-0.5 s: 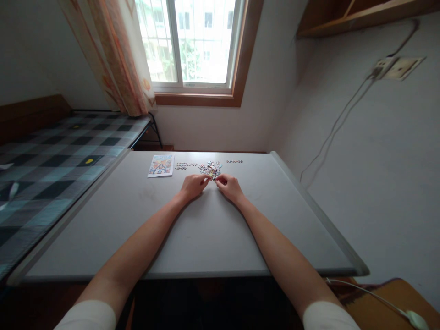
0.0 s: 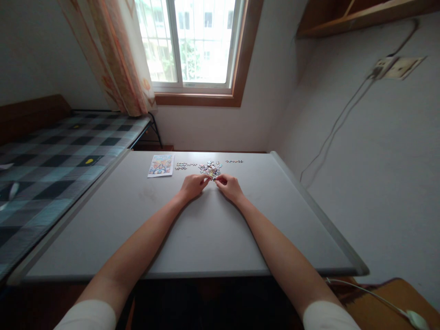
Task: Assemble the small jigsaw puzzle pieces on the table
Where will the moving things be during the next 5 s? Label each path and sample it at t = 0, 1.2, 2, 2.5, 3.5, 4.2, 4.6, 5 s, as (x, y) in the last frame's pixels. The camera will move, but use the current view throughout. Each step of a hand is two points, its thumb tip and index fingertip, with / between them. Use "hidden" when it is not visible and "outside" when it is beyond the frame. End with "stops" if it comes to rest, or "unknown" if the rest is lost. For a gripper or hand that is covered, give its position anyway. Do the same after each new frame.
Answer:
small jigsaw puzzle piece: (214, 180) (214, 180) (215, 178) (215, 179) (215, 179) (232, 177) stops
right hand: (217, 182)/(216, 182) (216, 182)/(215, 182) (217, 180)/(216, 181) (217, 181)/(216, 181) (217, 180)/(215, 181) (236, 176)/(236, 178) stops

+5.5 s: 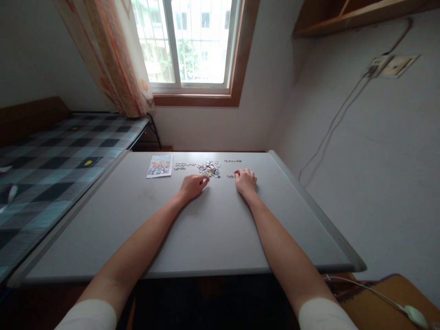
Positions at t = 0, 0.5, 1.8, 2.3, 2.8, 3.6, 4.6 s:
right hand: (237, 174)/(234, 174) (232, 177)/(226, 177) (227, 178)/(225, 179) (222, 177)/(224, 171) (221, 171)/(226, 164) (220, 170)/(226, 163) (237, 166)/(243, 161)

